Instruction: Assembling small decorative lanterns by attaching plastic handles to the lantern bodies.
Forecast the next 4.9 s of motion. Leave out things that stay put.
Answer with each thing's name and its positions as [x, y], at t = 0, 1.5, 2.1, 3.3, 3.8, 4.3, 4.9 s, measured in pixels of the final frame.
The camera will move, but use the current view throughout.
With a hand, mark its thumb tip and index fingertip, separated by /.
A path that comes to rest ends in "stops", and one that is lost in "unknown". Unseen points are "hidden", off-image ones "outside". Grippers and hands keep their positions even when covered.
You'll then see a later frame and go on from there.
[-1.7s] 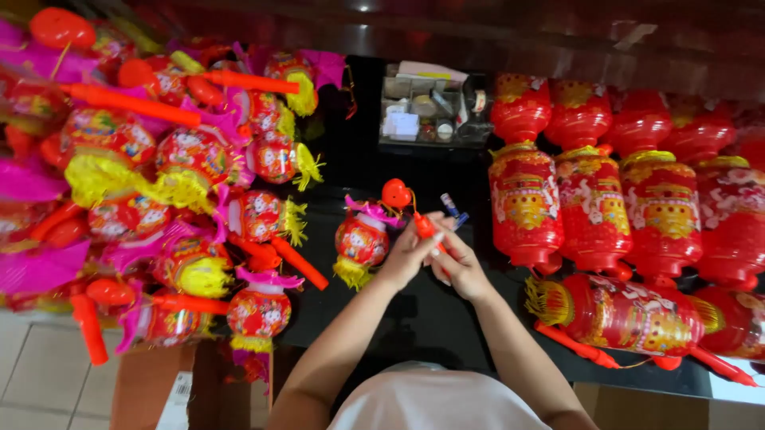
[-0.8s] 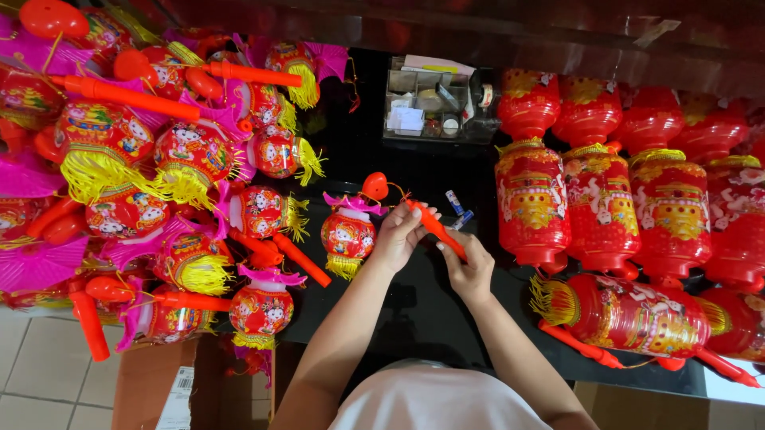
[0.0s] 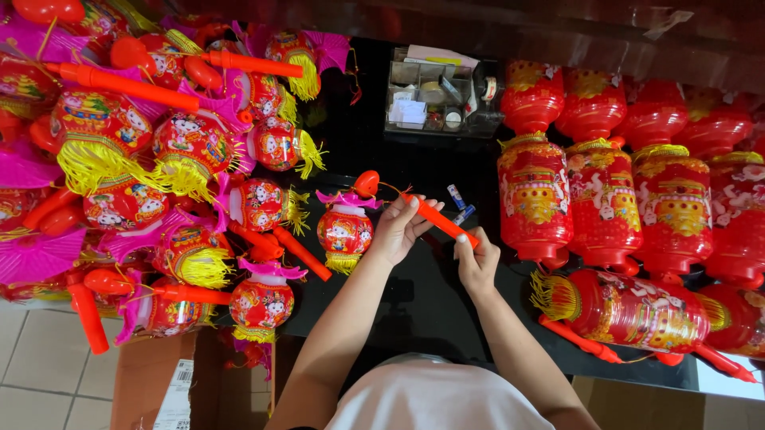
red plastic tube handle: [445, 223] [442, 220] [443, 223] [404, 213] [415, 222] [426, 231] [426, 231]
left hand: [416, 199]/[423, 196] [414, 193]/[418, 196] [416, 195]/[417, 201] [408, 198]/[399, 201] [425, 207]/[414, 209] [440, 226]/[424, 224] [441, 227]/[423, 226]
right hand: [461, 234]/[456, 245] [456, 231]/[458, 221] [454, 233]/[460, 226] [437, 194]/[448, 181] [450, 185]/[447, 177] [466, 187]/[467, 182] [474, 186]/[473, 183]

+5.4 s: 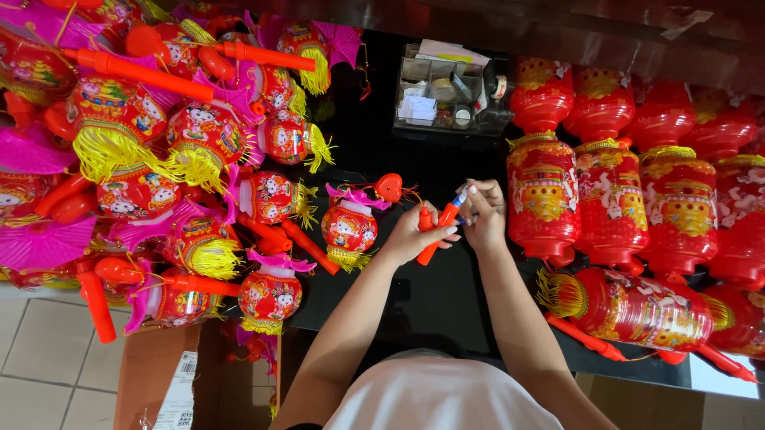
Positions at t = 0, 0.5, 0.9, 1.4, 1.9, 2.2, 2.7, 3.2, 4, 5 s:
red plastic tube handle: [438, 233] [426, 219] [418, 211] [420, 211] [425, 216] [424, 216] [426, 218] [432, 233] [431, 221] [425, 218]
left hand: [454, 231]/[436, 226] [432, 209]/[418, 209] [424, 205]/[411, 204] [425, 204]/[409, 204] [434, 209]/[417, 206] [435, 207]/[419, 205] [436, 211]/[420, 209] [455, 236]/[433, 224] [400, 187]/[408, 191] [408, 188]/[409, 187]
right hand: [473, 187]/[474, 184] [448, 191]/[439, 200] [433, 224]/[431, 213] [442, 230]/[436, 210] [446, 218]/[458, 204] [436, 223]/[447, 210] [459, 211]/[467, 201] [462, 205]/[477, 197] [433, 236]/[435, 212] [429, 235]/[431, 217]

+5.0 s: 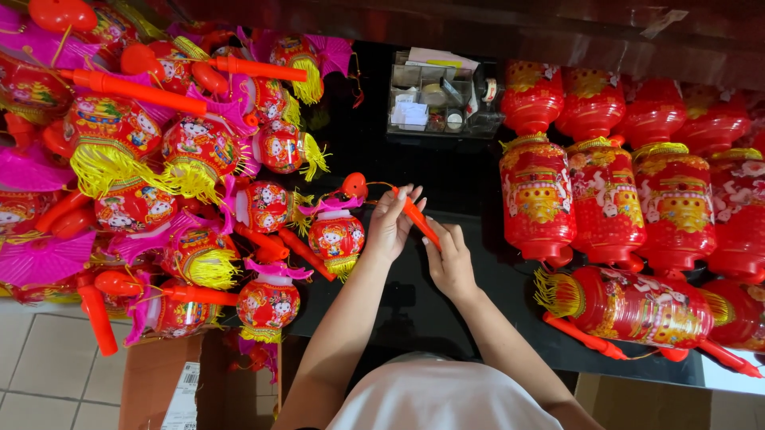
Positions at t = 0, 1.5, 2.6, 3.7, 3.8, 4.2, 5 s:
red plastic tube handle: [421, 222] [436, 227] [429, 225] [434, 230] [433, 228] [434, 231] [435, 241]
left hand: [403, 193]/[404, 192] [425, 207]/[425, 189] [428, 216]/[430, 195] [434, 220]/[429, 201] [434, 219]/[431, 200] [433, 220]/[429, 204] [437, 222]/[437, 205]
right hand: [425, 239]/[426, 221] [431, 238]/[439, 226] [437, 234]/[430, 231] [429, 237]/[435, 228] [437, 234]/[429, 232] [429, 237]/[435, 228] [445, 224]/[425, 246]

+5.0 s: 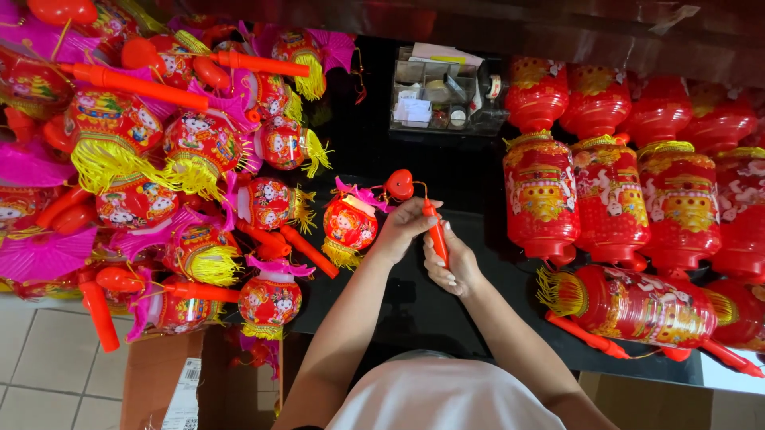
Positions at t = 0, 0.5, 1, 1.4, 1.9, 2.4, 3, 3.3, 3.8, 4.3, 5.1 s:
small round red lantern with pink top and yellow tassel: [350, 222] [350, 222] [350, 222] [350, 222] [350, 222] [350, 222] [409, 218] [420, 230] [423, 229] [423, 230] [417, 237]
red plastic tube handle: [438, 238] [437, 236] [437, 236] [438, 237] [441, 239] [463, 241] [465, 237] [457, 243] [454, 242] [454, 243] [459, 236]
left hand: [439, 219]/[440, 202] [441, 221]/[442, 208] [440, 221]/[440, 210] [440, 220]/[438, 212] [439, 223]/[445, 207] [451, 251]/[446, 221] [409, 234]/[376, 192] [400, 226]/[402, 222] [416, 240]/[403, 223] [416, 241]/[408, 221] [419, 246]/[399, 215]
right hand: [447, 221]/[427, 243] [449, 222]/[432, 248] [449, 222]/[431, 248] [448, 223]/[431, 248] [451, 226]/[434, 246] [466, 223]/[443, 227] [465, 220]/[450, 222] [458, 226]/[445, 225] [453, 224]/[439, 218] [454, 225]/[440, 222] [442, 236]/[451, 221]

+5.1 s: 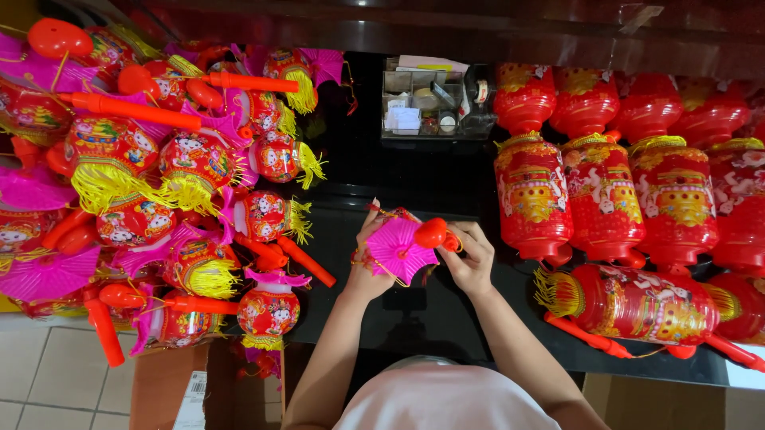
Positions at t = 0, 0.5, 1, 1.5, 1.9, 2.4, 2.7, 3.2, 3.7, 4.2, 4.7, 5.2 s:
small round red lantern with pink top and yellow tassel: [394, 245] [401, 250] [392, 250] [390, 231] [380, 216] [352, 194] stops
red plastic tube handle: [451, 241] [442, 231] [439, 240] [452, 245] [449, 226] [445, 245] [438, 240] [444, 229] [439, 226] [435, 222] stops
left hand: [412, 252]/[389, 223] [400, 265]/[382, 241] [410, 273]/[388, 235] [371, 229]/[385, 240] [380, 252]/[346, 230] [449, 228]/[448, 206] [426, 225]/[432, 209] [421, 221]/[426, 207] [414, 217]/[417, 203] [406, 212]/[410, 198] stops
right hand: [434, 241]/[441, 226] [438, 253]/[432, 243] [432, 255]/[434, 237] [453, 222]/[430, 225] [461, 208]/[428, 204] [446, 226]/[432, 225] [442, 233]/[425, 226] [445, 230]/[439, 222] [452, 223]/[449, 239] [439, 234]/[447, 222] stops

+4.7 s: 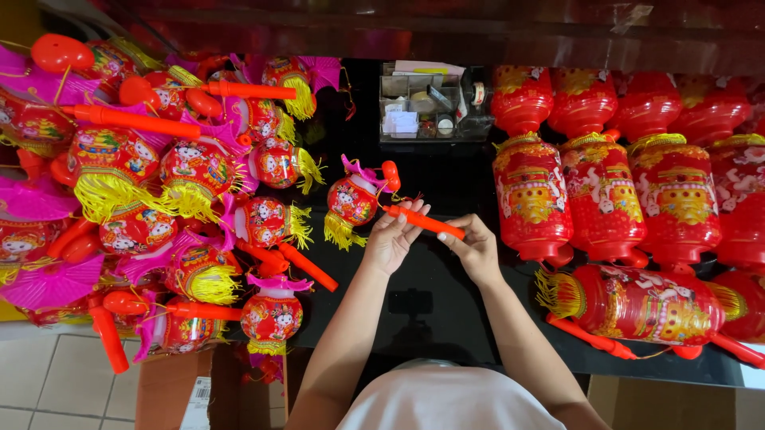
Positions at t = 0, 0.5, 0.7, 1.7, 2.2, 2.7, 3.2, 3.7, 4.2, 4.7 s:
red plastic tube handle: [433, 225] [433, 226] [430, 225] [427, 227] [426, 234] [425, 231] [427, 233] [394, 273] [422, 201] [408, 228]
left hand: [405, 216]/[409, 202] [406, 216]/[411, 201] [404, 214]/[408, 201] [395, 213]/[403, 202] [389, 215]/[400, 204] [390, 214]/[400, 203] [379, 203]/[394, 201] [377, 200]/[394, 203] [389, 198]/[407, 208] [392, 200]/[410, 203]
right hand: [439, 236]/[446, 223] [440, 234]/[442, 225] [441, 232]/[440, 223] [438, 238]/[439, 233] [430, 247]/[436, 241] [434, 243]/[437, 235] [432, 244]/[442, 236] [396, 291]/[391, 284] [432, 189]/[433, 182] [392, 237]/[407, 217]

